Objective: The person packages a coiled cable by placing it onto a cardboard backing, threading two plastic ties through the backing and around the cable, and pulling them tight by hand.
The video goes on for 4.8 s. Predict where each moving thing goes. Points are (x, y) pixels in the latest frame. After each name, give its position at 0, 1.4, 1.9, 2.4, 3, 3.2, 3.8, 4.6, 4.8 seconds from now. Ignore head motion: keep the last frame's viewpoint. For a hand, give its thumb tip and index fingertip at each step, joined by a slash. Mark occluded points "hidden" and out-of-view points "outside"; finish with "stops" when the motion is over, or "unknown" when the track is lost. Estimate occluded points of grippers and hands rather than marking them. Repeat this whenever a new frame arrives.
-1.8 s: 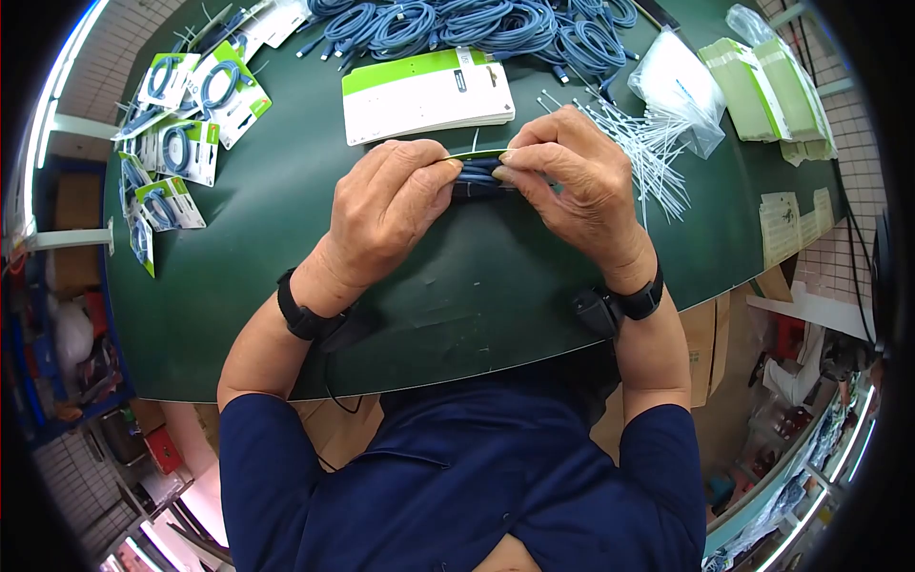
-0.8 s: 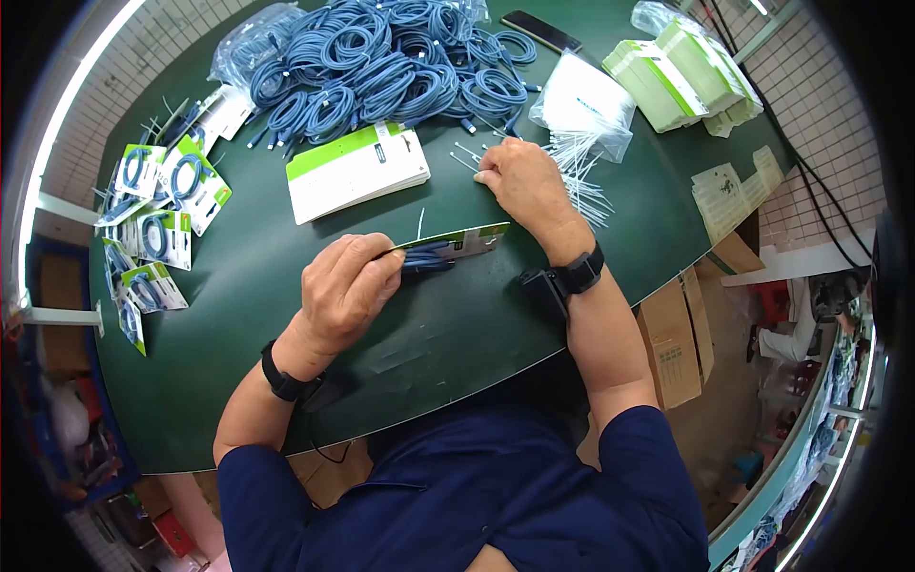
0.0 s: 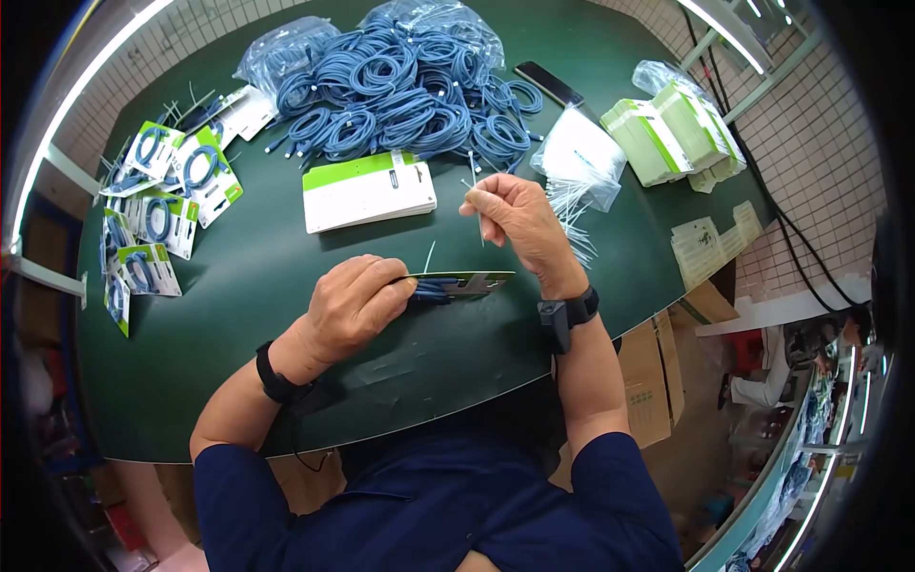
green and white cardboard backing: (452, 280) (455, 284) (455, 285) (457, 287) (456, 292) (457, 291) (444, 294) (427, 308) (423, 311)
coiled blue cable: (432, 290) (433, 293) (433, 293) (436, 294) (438, 300) (438, 301) (420, 307) stops
white plastic zip tie: (476, 200) (440, 228) (433, 234) (428, 268) (429, 307) (432, 324) (414, 264) (412, 253) (407, 262)
right hand: (471, 193)/(469, 201) (437, 225)/(432, 223) (428, 235)/(423, 235) (422, 250)/(416, 252) (424, 260)/(418, 261) (426, 273)/(424, 272) (454, 218)/(448, 215) (407, 265)/(414, 255) (404, 264)/(412, 256)

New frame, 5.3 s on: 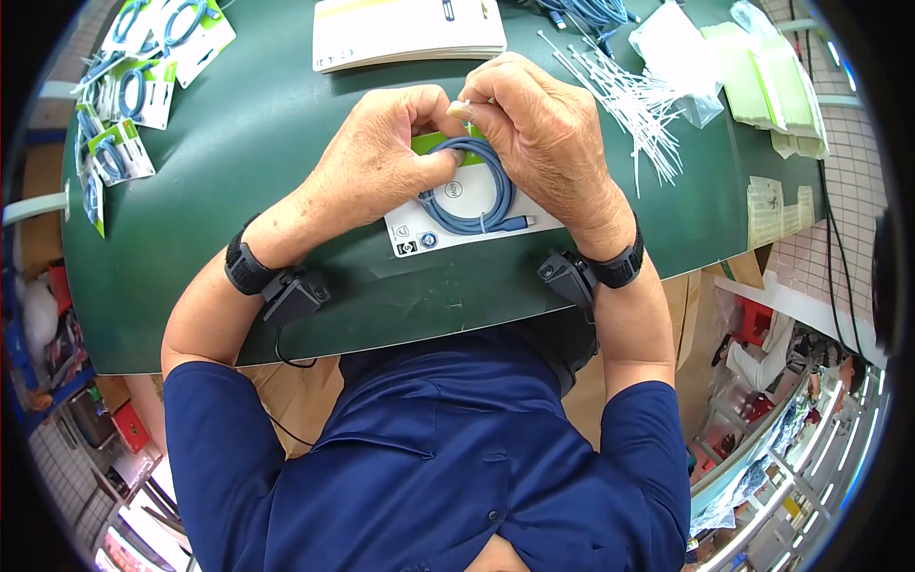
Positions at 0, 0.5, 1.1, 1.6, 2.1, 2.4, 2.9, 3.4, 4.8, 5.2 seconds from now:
green and white cardboard backing: (478, 193) (477, 193) (463, 176) (459, 172) (446, 159) (444, 159) (446, 160) (449, 164) (480, 133) (485, 141)
coiled blue cable: (466, 186) (467, 188) (451, 172) (449, 170) (439, 157) (439, 157) (441, 158) (439, 162) (437, 140) (445, 150)
white plastic zip tie: (462, 109) (469, 109) (486, 133) (468, 129) (459, 108) (459, 108) (456, 110) (449, 117) (426, 91) (443, 100)
left hand: (450, 156)/(448, 144) (450, 159)/(451, 146) (437, 143)/(456, 126) (431, 141)/(457, 119) (420, 127)/(452, 105) (418, 125)/(450, 103) (421, 127)/(449, 105) (419, 125)/(447, 105) (405, 101)/(439, 74) (414, 114)/(448, 86)
right hand: (461, 109)/(474, 100) (464, 106)/(474, 96) (481, 131)/(452, 120) (482, 159)/(462, 141) (460, 131)/(466, 128) (461, 137)/(476, 132) (457, 139)/(471, 134) (463, 134)/(454, 135) (573, 42)/(575, 14) (497, 156)/(482, 89)

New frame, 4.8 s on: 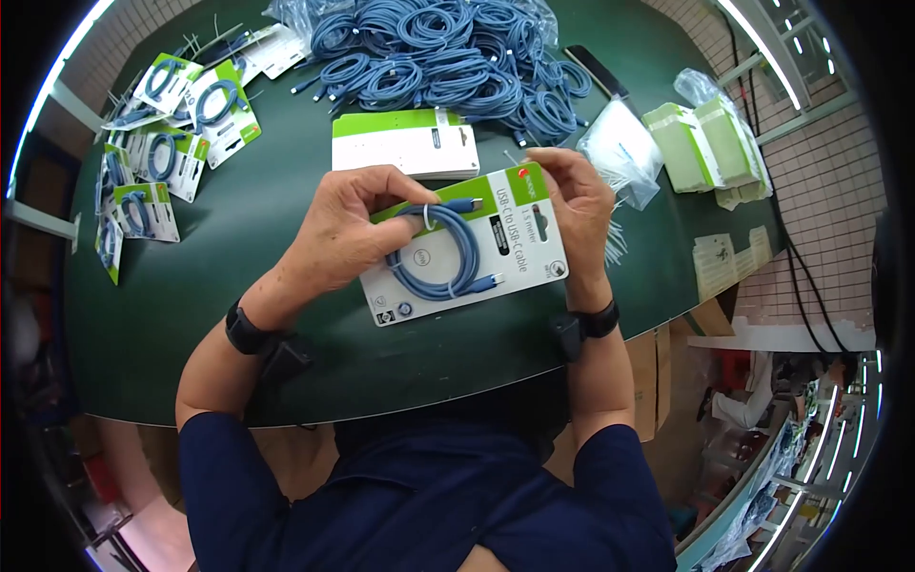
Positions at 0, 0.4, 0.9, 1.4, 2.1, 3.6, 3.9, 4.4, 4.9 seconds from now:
green and white cardboard backing: (462, 246) (465, 252) (474, 278) (473, 287) (477, 283) (443, 206) (445, 161) (439, 178) (426, 189)
coiled blue cable: (433, 252) (439, 259) (447, 283) (440, 284) (446, 280) (416, 220) (421, 195) (436, 209) (425, 225)
white plastic zip tie: (426, 216) (436, 221) (452, 252) (446, 254) (442, 258) (411, 201) (386, 169) hidden hidden
left hand: (412, 223)/(435, 204) (417, 232)/(440, 213) (427, 263)/(467, 234) (438, 289)/(460, 254) (439, 281)/(458, 255) (407, 208)/(414, 180) (408, 181)/(399, 139) (424, 190)/(454, 158) (427, 203)/(437, 186)
right hand: (525, 174)/(527, 149) (473, 261)/(462, 210) (457, 225)/(466, 211) (453, 219)/(459, 218) (459, 212)/(463, 210) (479, 208)/(504, 176) (480, 196)/(487, 148) (457, 209)/(451, 177) (442, 227)/(435, 185)

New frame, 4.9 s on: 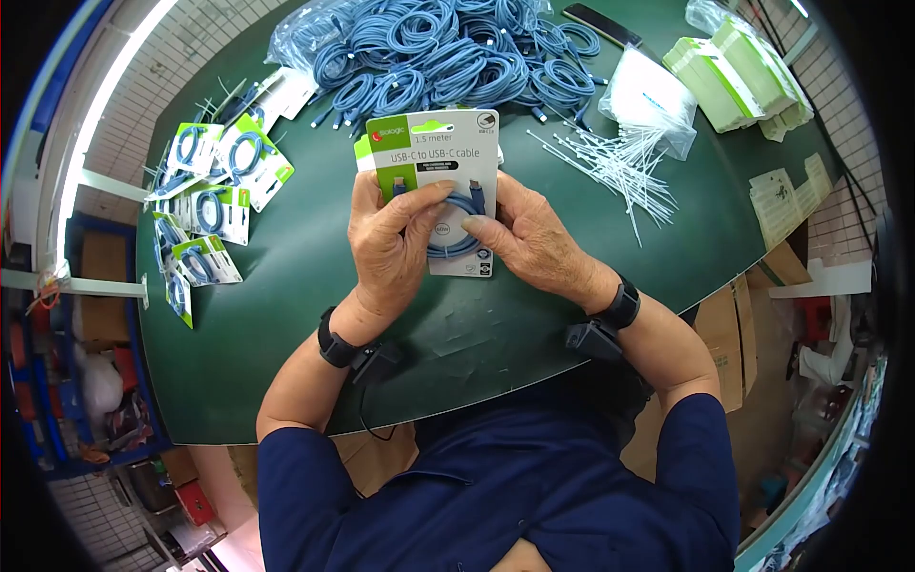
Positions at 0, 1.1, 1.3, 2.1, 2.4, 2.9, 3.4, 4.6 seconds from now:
green and white cardboard backing: (440, 190) (475, 167) (473, 176) (465, 159) (465, 234) (459, 206) (451, 202) (444, 203)
coiled blue cable: (448, 225) (468, 192) (469, 198) (448, 190) (466, 238) (465, 214) (459, 205) (457, 209)
white plastic zip tie: hidden hidden (432, 185) (417, 168) (474, 218) (485, 212) (495, 206) hidden
left hand: (444, 204)/(446, 185) (477, 239)/(493, 217) (475, 251)/(493, 236) (434, 215)/(422, 176) (452, 240)/(443, 198) (450, 208)/(426, 161) (440, 199)/(437, 171) (439, 233)/(438, 196)
right hand: (465, 223)/(452, 184) (503, 168)/(484, 161) (499, 173)/(479, 167) (500, 175)/(495, 136) (473, 230)/(460, 166) (482, 213)/(480, 154) (502, 190)/(501, 137) (552, 149)/(563, 140)

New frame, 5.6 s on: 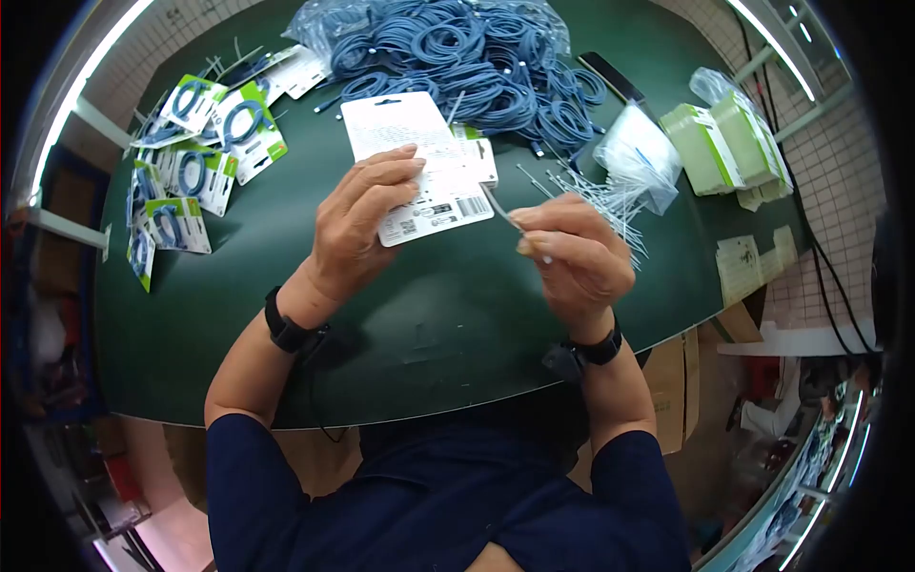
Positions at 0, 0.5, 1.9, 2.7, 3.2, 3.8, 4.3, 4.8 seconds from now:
green and white cardboard backing: (416, 167) (420, 169) (422, 203) (444, 241) (461, 262) (471, 257) (464, 252) (454, 243)
coiled blue cable: hidden hidden hidden (449, 241) (461, 259) (467, 257) (465, 250) (461, 239)
white plastic zip tie: (512, 222) (497, 241) (474, 257) (450, 264) (478, 268) (488, 263) (488, 273) (474, 283)
left hand: (425, 209)/(411, 191) (426, 216)/(421, 201) (438, 265)/(439, 252) (416, 197)/(427, 174) (441, 219)/(452, 192) (460, 247)/(466, 214) (448, 233)/(457, 202) (438, 220)/(446, 191)
right hand: (515, 243)/(531, 238) (505, 265)/(521, 259) (484, 262)/(491, 262) (487, 247)/(500, 229) (472, 246)/(467, 247) (482, 242)/(486, 241) (481, 250)/(487, 252) (460, 281)/(477, 282)

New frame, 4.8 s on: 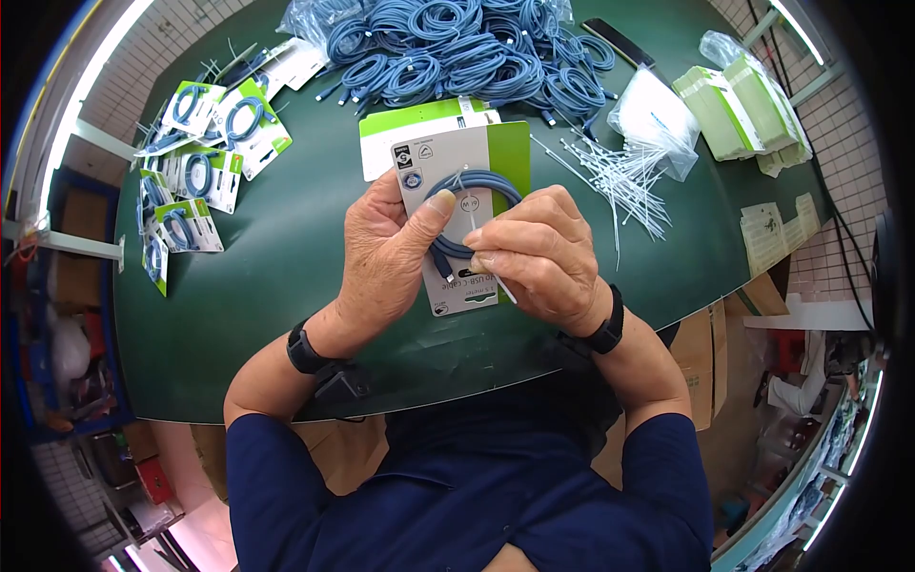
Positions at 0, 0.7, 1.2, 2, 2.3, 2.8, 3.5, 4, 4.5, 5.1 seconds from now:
green and white cardboard backing: (463, 217) (469, 221) (482, 242) (478, 237) (477, 236) (480, 241) (478, 246) (478, 243) (475, 241) (460, 217)
coiled blue cable: (470, 213) (473, 217) (488, 237) (477, 234) (477, 235) (474, 239) (475, 243) (475, 244) (478, 240) (462, 210)
white plastic zip tie: hidden hidden (520, 249) hidden hidden hidden hidden hidden hidden (492, 221)
white plastic zip tie: (488, 259) (494, 251) (520, 188) (492, 240) (491, 241) (499, 240) (493, 233) (497, 239) (501, 219) (476, 260)
left hand: (444, 194)/(451, 163) (448, 197)/(457, 167) (468, 216)/(477, 186) (465, 215)/(471, 186) (465, 216)/(472, 187) (473, 224)/(477, 192) (471, 225)/(477, 200) (471, 225)/(475, 196) (472, 222)/(478, 191) (446, 192)/(452, 160)
right hand: (473, 258)/(489, 257) (479, 247)/(501, 245) (512, 187)/(523, 175) (500, 221)/(496, 216) (500, 217)/(495, 212) (499, 209)/(496, 207) (496, 212)/(489, 210) (509, 209)/(498, 209) (504, 204)/(498, 192) (510, 219)/(503, 215)

